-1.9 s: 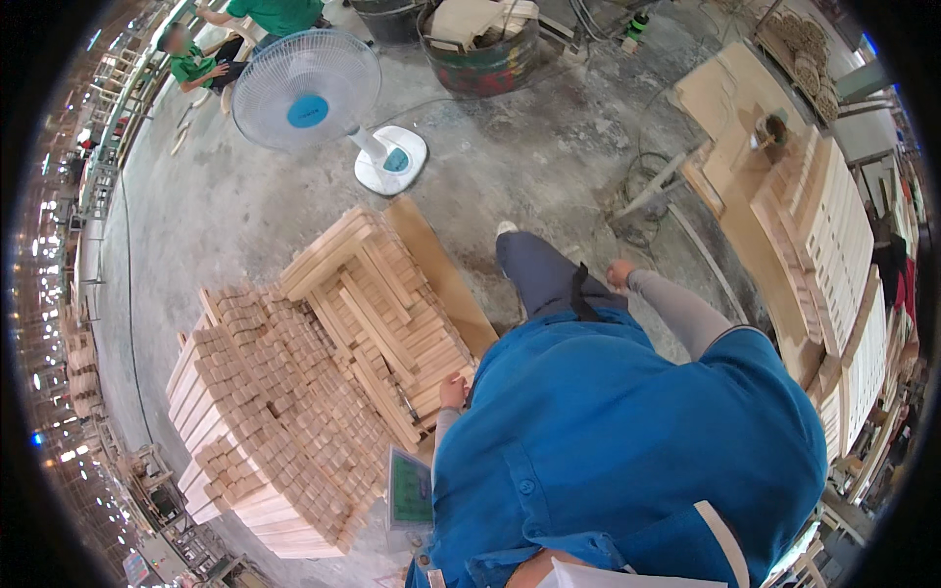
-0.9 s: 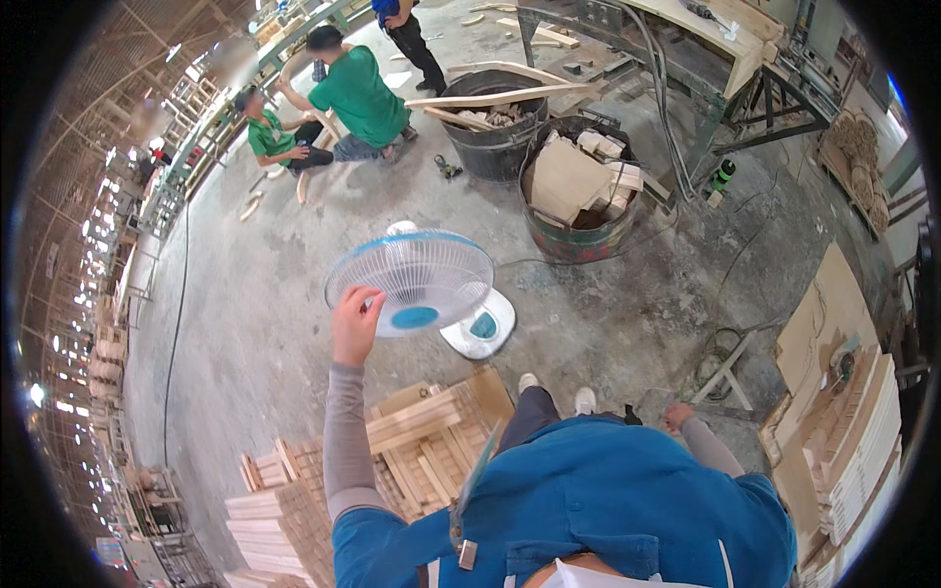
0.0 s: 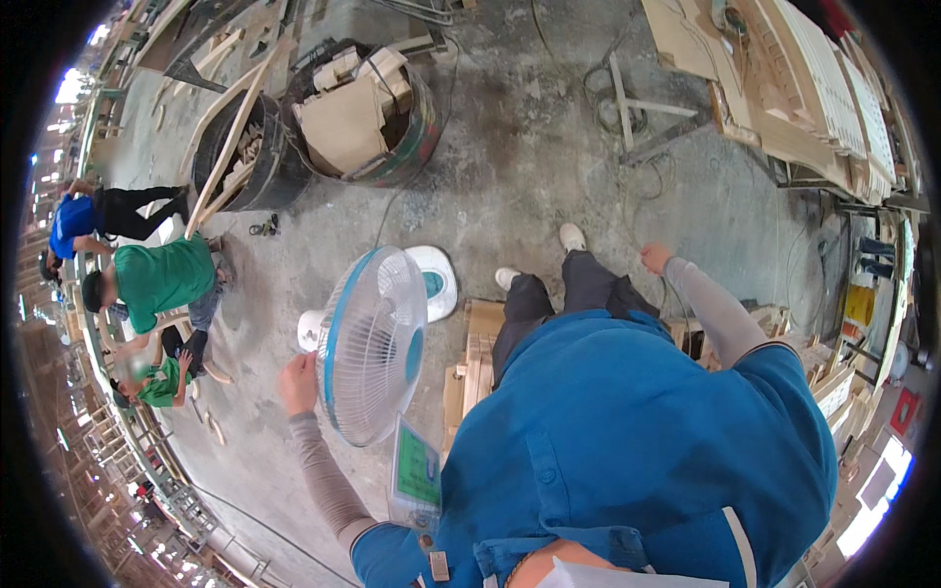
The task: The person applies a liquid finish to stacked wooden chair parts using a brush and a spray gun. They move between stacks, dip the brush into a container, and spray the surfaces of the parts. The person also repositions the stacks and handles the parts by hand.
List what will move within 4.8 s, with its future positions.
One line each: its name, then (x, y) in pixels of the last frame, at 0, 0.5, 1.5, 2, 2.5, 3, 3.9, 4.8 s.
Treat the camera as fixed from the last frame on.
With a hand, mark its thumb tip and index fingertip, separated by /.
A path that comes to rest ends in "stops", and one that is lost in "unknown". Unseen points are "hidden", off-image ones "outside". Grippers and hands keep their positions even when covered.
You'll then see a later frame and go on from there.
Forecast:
white and blue pedestal fan: (370, 345) (441, 305) (526, 258) (504, 259) (511, 262) (533, 234) stops
left hand: (311, 355)/(308, 364) (380, 314)/(378, 327) (487, 240)/(478, 253) (467, 289)/(451, 267) (500, 348)/(490, 334) (574, 405)/(569, 400) (728, 364)/(724, 362) (681, 403)/(679, 398)
right hand: (639, 259)/(636, 255) (677, 242)/(672, 238) (707, 232)/(701, 228) (697, 225)/(692, 219) (701, 262)/(702, 261) (668, 267)/(668, 259) (660, 226)/(661, 226) (626, 363)/(625, 356)

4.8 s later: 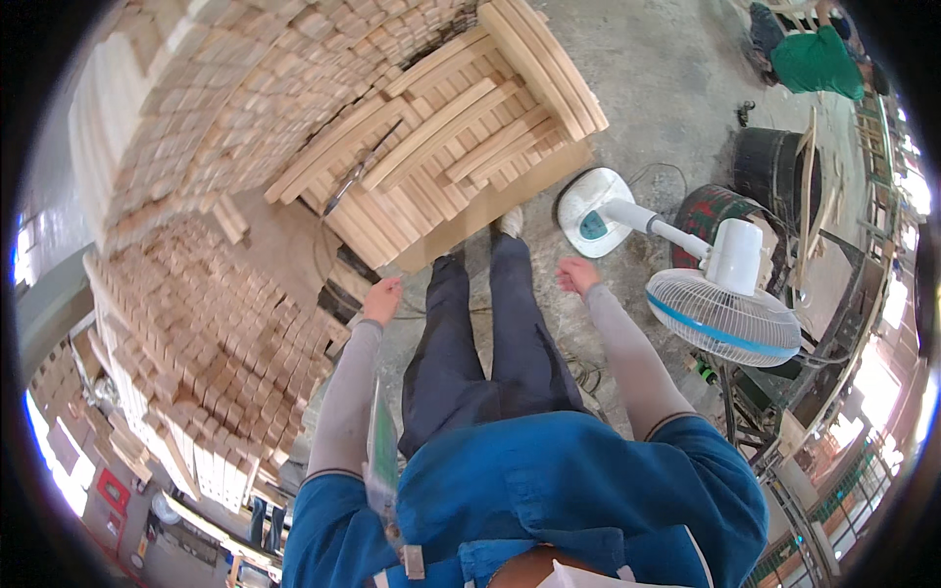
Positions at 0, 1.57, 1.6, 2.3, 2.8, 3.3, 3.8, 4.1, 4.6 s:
pair of curved slotted wooden slats: (532, 71) (546, 80) (541, 79) (502, 79) (480, 84) (475, 94) stops
pair of curved slotted wooden slats: (556, 62) (556, 62) (556, 62) (556, 62) (553, 70) (502, 84) stops
curved slotted wooden slat: (321, 147) (321, 147) (321, 147) (321, 147) (321, 147) (321, 147) (319, 148) (385, 206) (458, 208)
curved slotted wooden slat: (335, 153) (335, 153) (335, 153) (335, 153) (335, 153) (335, 153) (333, 152) (397, 181) (499, 106)
left hand: (399, 285)/(400, 280) (482, 111)/(454, 123) (478, 115)/(448, 128) (530, 89)/(507, 93) (511, 108)/(473, 97) (365, 131)/(353, 106) (333, 166)/(317, 138) (395, 212)/(394, 182) (462, 228)/(456, 213)
right hand: (559, 260)/(556, 260) (585, 114)/(578, 115) (579, 116)/(572, 118) (568, 100)/(584, 87) (550, 76)/(556, 53) (519, 86)/(523, 78) (511, 123)/(514, 111) (400, 179)/(385, 170) (535, 110)/(531, 91)

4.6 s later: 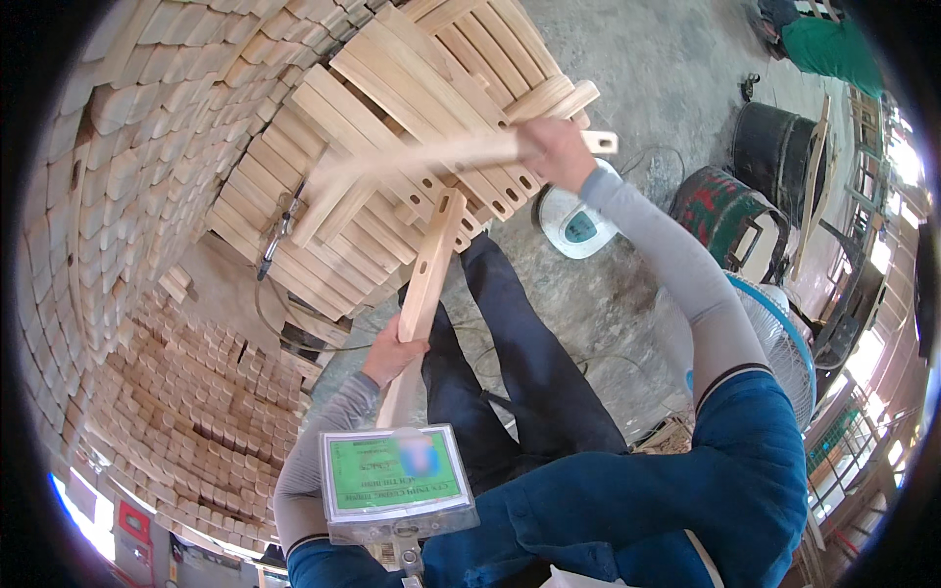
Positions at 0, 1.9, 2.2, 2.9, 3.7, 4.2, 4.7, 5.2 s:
metal air spray gun with hose: (281, 226) (279, 239) (319, 327) (626, 279) (604, 276) (450, 344) (361, 233) (305, 197)
curved slotted wooden slat: (418, 306) (378, 152) stops
curved slotted wooden slat: (463, 151) (486, 86) (500, 69) (500, 69) (500, 69) (500, 69) (500, 69) (519, 50)
left hand: (427, 348)/(416, 314) (283, 253)/(273, 245) (330, 345)/(320, 329) (539, 484)/(534, 475) (543, 467)/(539, 449) (503, 434)/(514, 420) (384, 320)/(393, 325) (350, 232)/(331, 241)
right hand: (523, 158)/(515, 125) (512, 143)/(517, 140) (381, 343)/(380, 319) (646, 261)/(614, 265) (591, 263)/(585, 281) (443, 328)/(444, 339) (433, 275)/(416, 258) (515, 61)/(524, 57)

